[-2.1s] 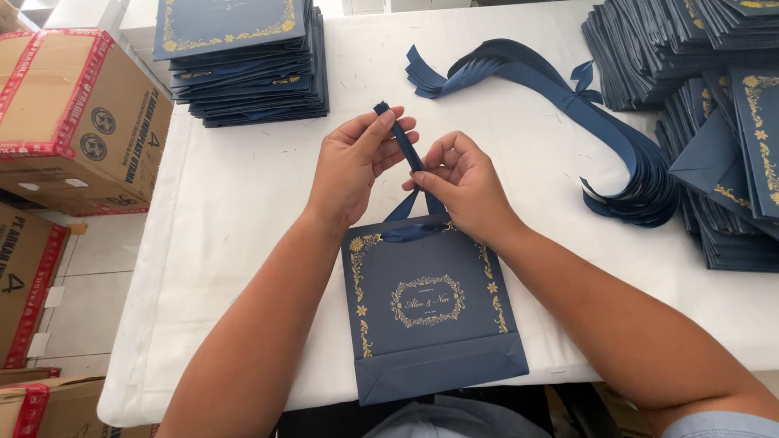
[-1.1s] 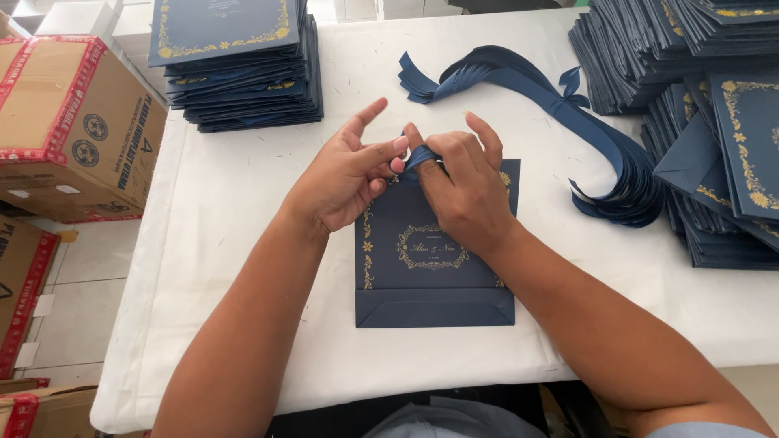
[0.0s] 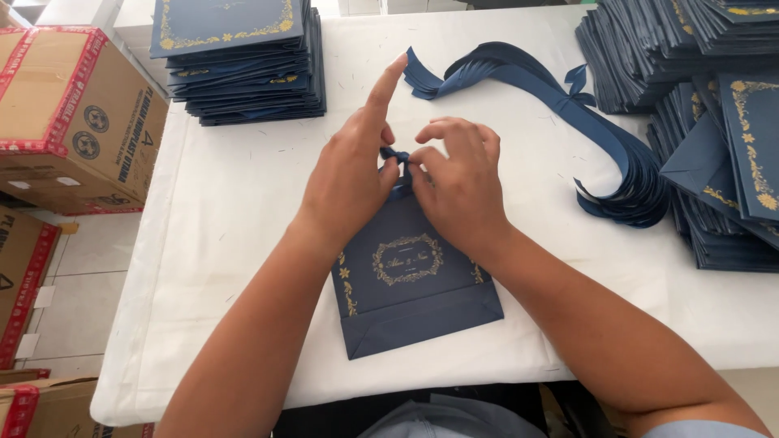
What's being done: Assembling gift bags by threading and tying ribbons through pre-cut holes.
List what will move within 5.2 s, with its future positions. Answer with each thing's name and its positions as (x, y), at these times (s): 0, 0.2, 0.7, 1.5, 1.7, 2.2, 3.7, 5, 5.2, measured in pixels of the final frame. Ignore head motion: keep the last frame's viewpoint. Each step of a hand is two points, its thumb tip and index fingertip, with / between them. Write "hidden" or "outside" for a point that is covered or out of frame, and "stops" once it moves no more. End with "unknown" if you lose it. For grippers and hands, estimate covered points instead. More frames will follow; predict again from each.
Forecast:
navy gift bag with gold floral print: (411, 265) (420, 260) (437, 266) stops
navy satin ribbon: (399, 161) (409, 158) (420, 161) (421, 168) (423, 168) (416, 184) (410, 187) (417, 171) (415, 168)
left hand: (381, 164)/(402, 61) (402, 156)/(381, 57) (406, 159)/(401, 68) (399, 151)/(381, 76) (408, 159)/(401, 86) (409, 164)/(406, 83) (397, 158)/(387, 94) (419, 147)/(401, 162) (413, 165)/(408, 167)
right hand: (417, 160)/(416, 164) (418, 165)/(421, 169) (418, 167)/(426, 177) (427, 169)/(431, 171) (422, 167)/(427, 170) (415, 178)/(424, 177) (417, 184)/(425, 183) (423, 173)/(425, 170) (422, 176)/(424, 171)

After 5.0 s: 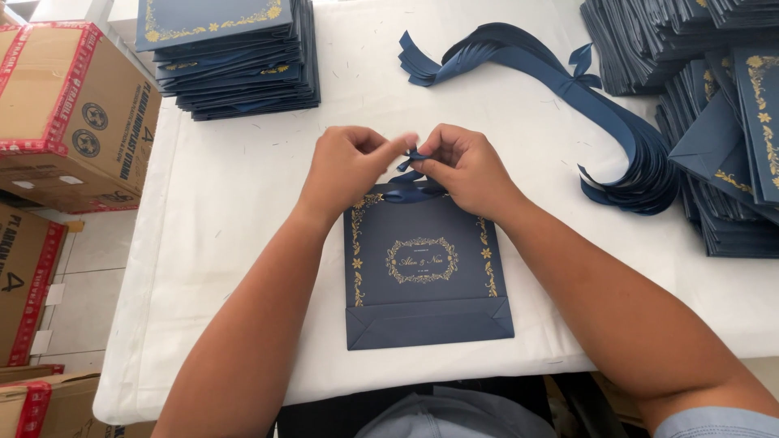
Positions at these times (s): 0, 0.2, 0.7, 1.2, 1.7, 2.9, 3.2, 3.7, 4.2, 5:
navy satin ribbon: (410, 163) (409, 159) (411, 159) (415, 159) (411, 155) (414, 151) (423, 149) (417, 159) (411, 166) (411, 170)
left hand: (411, 138)/(394, 153) (405, 157)/(401, 159) (406, 159)/(412, 154) (411, 159)/(416, 153) (406, 151)/(410, 154) (402, 159)/(408, 149) (411, 133)/(415, 146) (411, 157)/(410, 153) (414, 183)/(413, 167) (405, 163)/(409, 161)
right hand: (417, 164)/(419, 161) (416, 167)/(418, 163) (414, 166)/(416, 161) (424, 166)/(422, 146) (414, 165)/(416, 150) (417, 157)/(420, 156) (426, 146)/(429, 153) (415, 153)/(423, 156) (415, 164)/(420, 156) (412, 165)/(422, 164)

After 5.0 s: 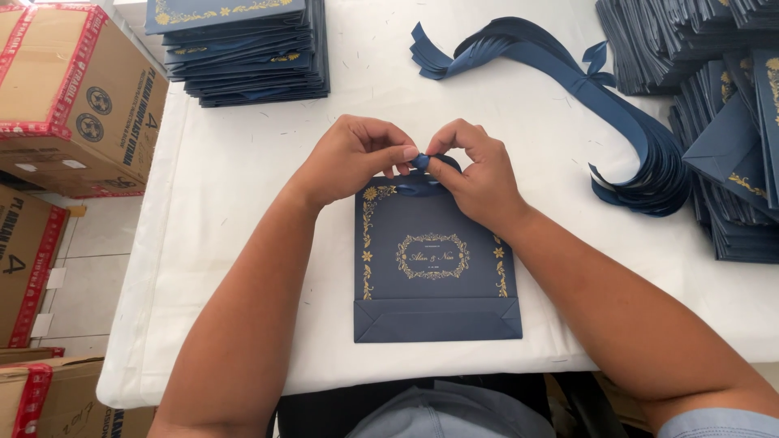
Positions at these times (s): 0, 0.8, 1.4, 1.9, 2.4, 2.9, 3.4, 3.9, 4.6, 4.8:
navy satin ribbon: (421, 162) (420, 135) (423, 138) (429, 134) (441, 145) (440, 148) (440, 156) (438, 154) (423, 139) (436, 136)
left hand: (415, 155)/(420, 153) (411, 117)/(414, 121) (412, 129)/(416, 127) (409, 122)/(422, 99) (438, 160)/(439, 163) (436, 163)/(436, 168) (433, 166)/(437, 172) (430, 167)/(436, 171) (432, 137)/(430, 137) (437, 143)/(442, 144)
right hand: (422, 157)/(433, 156) (432, 140)/(429, 151) (434, 138)/(429, 153) (429, 136)/(426, 143) (441, 125)/(442, 135) (470, 101)/(464, 102) (438, 142)/(442, 139) (439, 132)/(440, 135) (451, 127)/(451, 105) (438, 135)/(444, 115)

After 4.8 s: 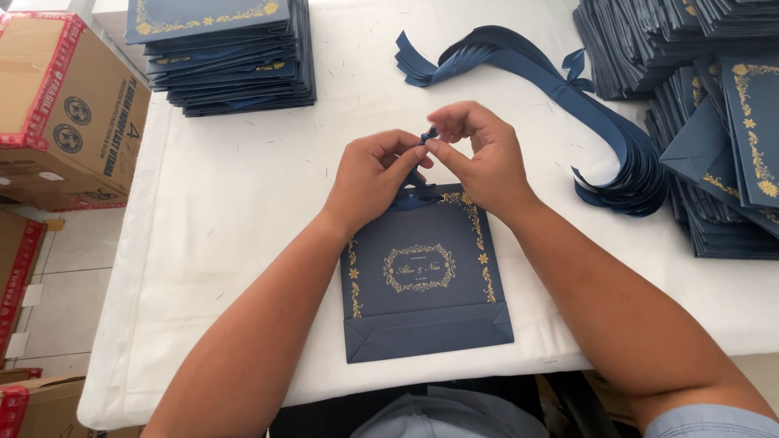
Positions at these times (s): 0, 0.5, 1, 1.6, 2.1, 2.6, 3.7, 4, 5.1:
navy gift bag with gold floral print: (422, 271) (422, 271) (422, 271) (422, 271) (422, 271) (422, 271) (505, 271) (494, 299) (500, 317)
navy satin ribbon: (425, 141) (431, 149) (430, 147) (433, 152) (433, 156) (417, 142) (515, 139) (489, 246) (514, 268)
left hand: (425, 149)/(430, 150) (421, 151)/(430, 162) (421, 150)/(431, 167) (419, 149)/(424, 170) (421, 150)/(428, 170) (415, 138)/(423, 155) (449, 283)/(443, 280) (433, 357)/(502, 362) (448, 297)/(461, 294)
right hand: (427, 140)/(432, 121) (423, 155)/(428, 145) (430, 138)/(433, 151) (423, 159)/(433, 153) (436, 155)/(440, 152) (457, 115)/(445, 114) (593, 74)/(641, 75) (503, 266)/(493, 266) (573, 359)/(509, 327)

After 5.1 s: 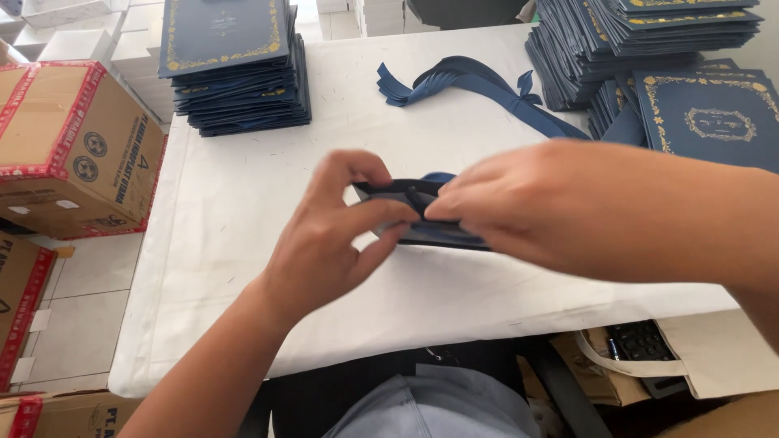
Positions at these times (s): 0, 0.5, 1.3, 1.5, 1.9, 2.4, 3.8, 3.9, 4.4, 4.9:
navy gift bag with gold floral print: (432, 219) (448, 184) (382, 108) (322, 97) outside (220, 10) (208, 16) (209, 15) (208, 14) (218, 17)
navy satin ribbon: (436, 183) (450, 149) (369, 40) (341, 27) outside outside outside outside outside outside
left hand: (402, 219)/(410, 214) (378, 155)/(336, 93) (330, 150)/(344, 134) (317, 155)/(333, 148) (318, 150)/(330, 147) (343, 166)/(354, 166) (348, 172)/(357, 172) (349, 172)/(358, 172) (351, 174)/(359, 173) (327, 187)/(335, 177)
right hand: (475, 235)/(439, 227) (483, 221)/(478, 196) (427, 158)/(418, 143) (361, 151)/(349, 140) outside (247, 12)/outside (224, 76)/(209, 24) (227, 78)/(213, 21) (226, 43)/(221, 14) (252, 121)/(255, 69)

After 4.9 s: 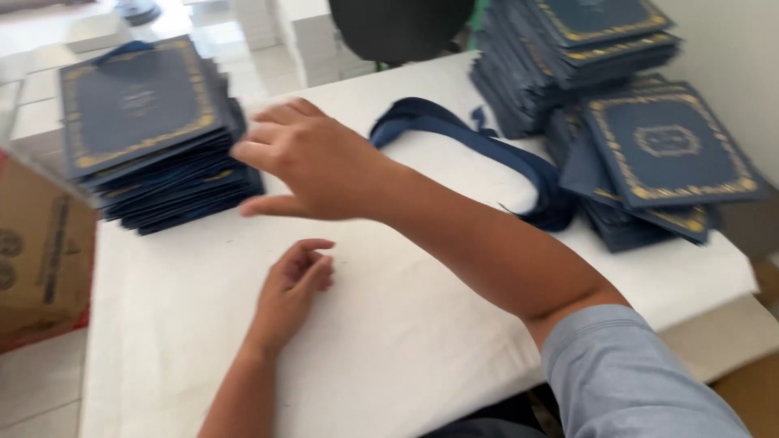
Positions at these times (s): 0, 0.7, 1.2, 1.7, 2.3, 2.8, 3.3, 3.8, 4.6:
navy gift bag with gold floral print: (667, 141) (668, 151) (473, 273) (407, 316) stops
navy satin ribbon: hidden hidden hidden hidden hidden (506, 144) (543, 107) (397, 257) (407, 204)
left hand: (326, 259)/(333, 247) (321, 253)/(331, 245) (281, 236)/(278, 214) (407, 345)/(407, 289) (402, 346)/(400, 286) (402, 344)/(400, 286) (398, 338)/(403, 282) (401, 299)/(387, 241) (337, 250)/(348, 259)
right hand: (243, 214)/(241, 158) (631, 178)/(642, 146) (513, 266)/(526, 265) (495, 154)/(523, 143) (500, 158)/(513, 154) (509, 146)/(517, 150) (561, 97)/(557, 106) (392, 276)/(398, 269) (474, 149)/(476, 155)

